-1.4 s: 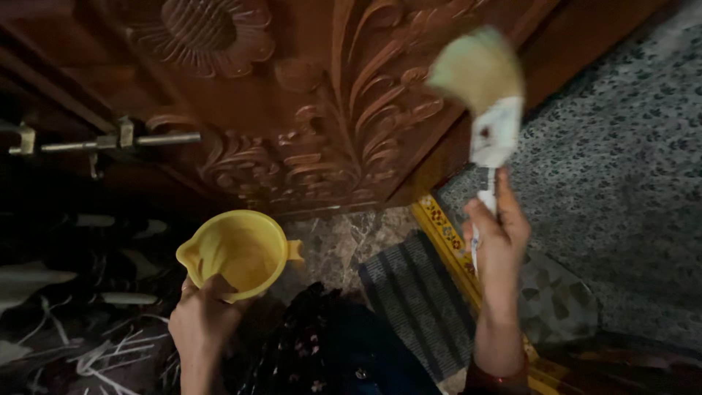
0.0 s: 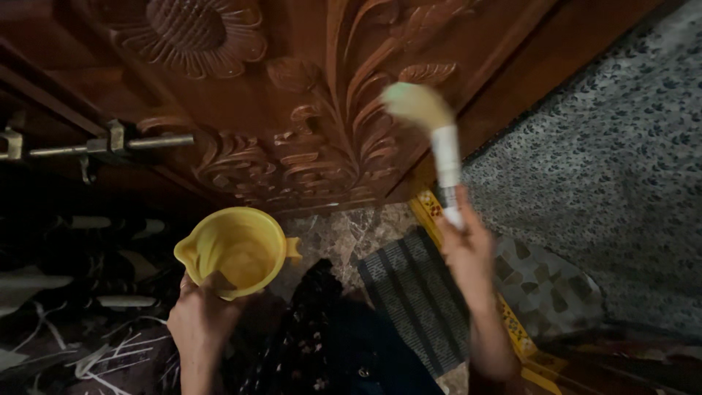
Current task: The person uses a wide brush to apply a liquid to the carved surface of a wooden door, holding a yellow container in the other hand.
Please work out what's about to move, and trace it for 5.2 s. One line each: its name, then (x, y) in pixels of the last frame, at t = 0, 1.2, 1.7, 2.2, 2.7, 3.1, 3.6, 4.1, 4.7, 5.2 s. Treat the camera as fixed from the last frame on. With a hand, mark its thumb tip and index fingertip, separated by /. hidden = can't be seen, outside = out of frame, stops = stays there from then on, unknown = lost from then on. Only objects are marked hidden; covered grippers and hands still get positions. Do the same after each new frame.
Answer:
wide white-handled paintbrush: (443, 145) (356, 208) (378, 183) (442, 180) (423, 182) (358, 188) (498, 149) (457, 150) (395, 162) (408, 126)
yellow plastic mug: (236, 252) (271, 222) (269, 219) (269, 225) stops
left hand: (258, 293)/(223, 285) (275, 262)/(255, 253) (275, 262)/(252, 247) (273, 268)/(256, 256) (274, 267)/(250, 254) (274, 262)/(250, 255) (272, 264)/(248, 251) (269, 264)/(245, 248) (273, 267)/(253, 255) (277, 266)/(251, 248)
right hand: (442, 225)/(460, 191) (378, 265)/(375, 235) (389, 246)/(404, 208) (420, 245)/(441, 216) (425, 250)/(438, 210) (374, 247)/(383, 213) (450, 224)/(484, 192) (445, 227)/(462, 193) (420, 245)/(424, 197) (412, 220)/(420, 171)

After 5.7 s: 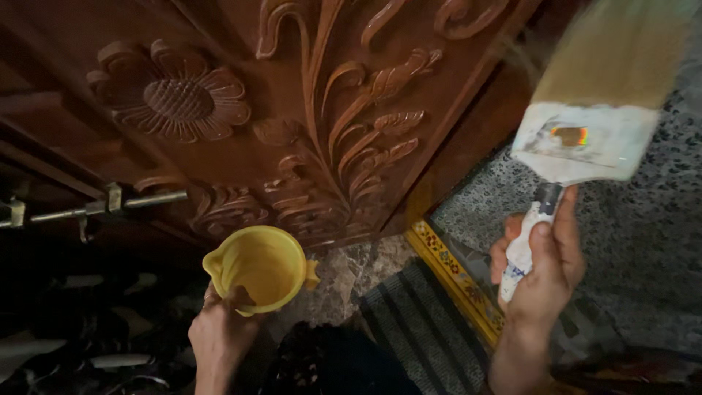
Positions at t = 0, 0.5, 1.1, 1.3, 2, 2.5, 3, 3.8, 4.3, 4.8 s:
wide white-handled paintbrush: (584, 134) (463, 155) (440, 165) (567, 123) (488, 86) (525, 65) (460, 77) (424, 59) outside outside
left hand: (266, 310)/(246, 299) (265, 308)/(244, 294) (269, 309)/(251, 296) (269, 305)/(249, 297) (267, 308)/(249, 297) (269, 308)/(247, 296) (260, 312)/(244, 295) (273, 310)/(250, 295) (267, 308)/(246, 287) (269, 304)/(245, 277)
right hand: (542, 222)/(558, 177) (469, 240)/(488, 193) (461, 258)/(470, 207) (538, 251)/(552, 192) (463, 203)/(490, 149) (480, 186)/(519, 129) (476, 196)/(490, 140) (442, 202)/(452, 137) (399, 180)/(434, 104) outside

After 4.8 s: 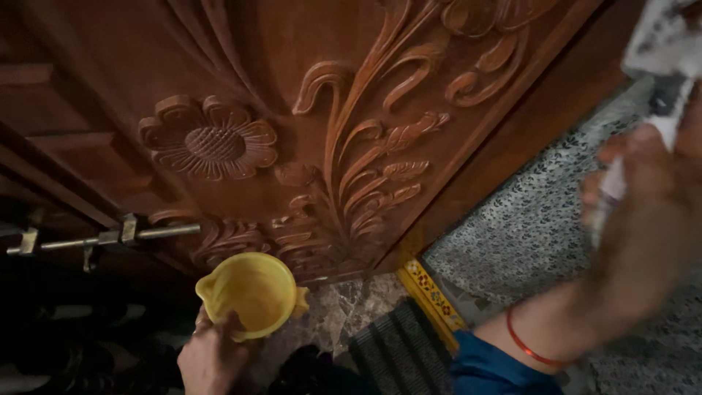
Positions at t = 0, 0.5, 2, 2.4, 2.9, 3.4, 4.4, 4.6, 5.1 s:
wide white-handled paintbrush: (669, 35) (326, 115) (539, 110) (619, 40) (565, 72) (564, 75) (386, 134) (461, 166) (407, 188)
yellow plastic mug: (251, 295) (254, 291) (255, 291) (250, 295) (251, 297) (258, 296) (249, 306) (238, 306) (245, 309)
left hand: (259, 339)/(235, 311) (259, 333)/(237, 305) (258, 332)/(240, 314) (258, 339)/(234, 318) (259, 341)/(235, 324) (265, 338)/(241, 326) (256, 345)/(225, 325) (246, 347)/(223, 327) (253, 351)/(230, 333)
right hand: (637, 121)/(673, 71) (396, 245)/(418, 181) (512, 205)/(550, 176) (553, 147)/(591, 116) (548, 196)/(572, 156) (539, 190)/(569, 151) (406, 219)/(384, 190) (436, 260)/(418, 217) (435, 271)/(378, 241)

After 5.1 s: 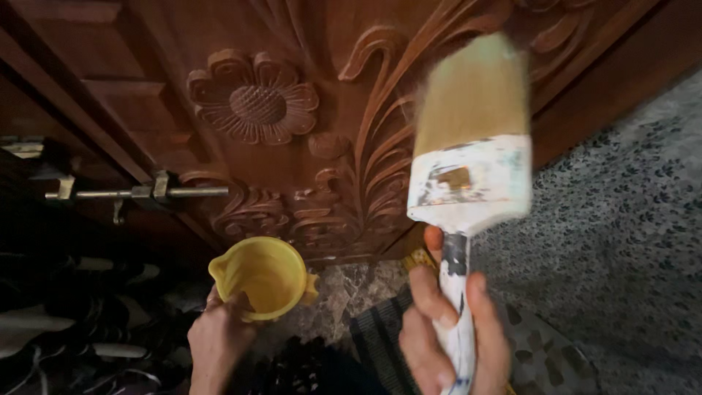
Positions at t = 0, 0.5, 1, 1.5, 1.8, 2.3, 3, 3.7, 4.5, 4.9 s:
wide white-handled paintbrush: (469, 178) (449, 179) (416, 170) (306, 198) (472, 105) (344, 167) (491, 159) (436, 179) (530, 83) (359, 172)
right hand: (486, 267)/(430, 228) (446, 262)/(402, 228) (422, 255)/(379, 224) (357, 264)/(328, 247) (469, 209)/(428, 176) (371, 233)/(354, 227) (538, 204)/(547, 185) (440, 262)/(467, 214) (464, 204)/(509, 150) (382, 258)/(385, 206)

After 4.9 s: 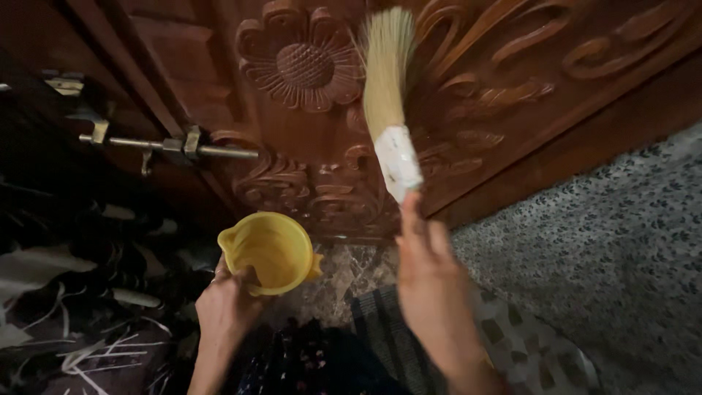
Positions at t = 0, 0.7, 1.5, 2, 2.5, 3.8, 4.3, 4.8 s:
wide white-handled paintbrush: (396, 154) (393, 139) (390, 120) (413, 185) (405, 170) (406, 189) (406, 197) (399, 184)
right hand: (405, 246)/(417, 193) (583, 69)/(608, 11) (421, 185)/(425, 149) (429, 262)/(440, 227) (419, 238)/(435, 198) (410, 259)/(414, 254) (413, 252)/(429, 219) (405, 254)/(415, 221)

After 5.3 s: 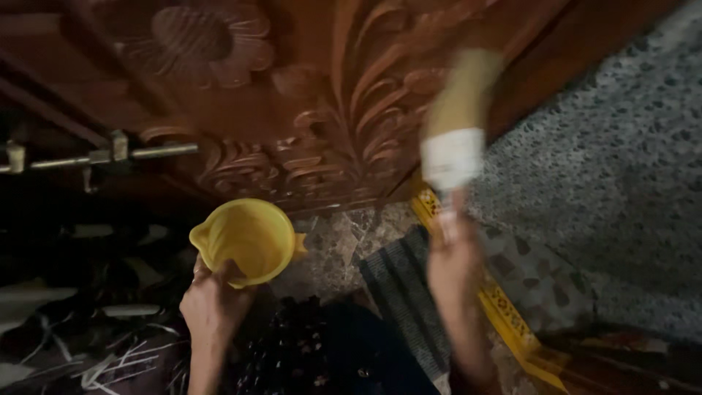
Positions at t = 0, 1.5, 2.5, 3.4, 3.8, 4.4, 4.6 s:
wide white-handled paintbrush: (453, 151) (690, 117) (415, 180) (364, 202) (487, 159) (531, 173) (485, 164)
yellow plastic mug: (247, 242) (263, 241) (258, 243) (250, 250) (246, 251) (241, 254) (240, 254)
left hand: (258, 280)/(234, 270) (270, 283)/(250, 270) (266, 282)/(247, 273) (261, 287)/(239, 285) (260, 290)/(235, 278) (257, 293)/(229, 287) (256, 294)/(229, 286)
right hand: (437, 225)/(444, 223) (622, 196)/(657, 165) (422, 252)/(428, 209) (397, 262)/(385, 223) (459, 232)/(478, 206) (477, 235)/(517, 209) (449, 227)/(486, 202)

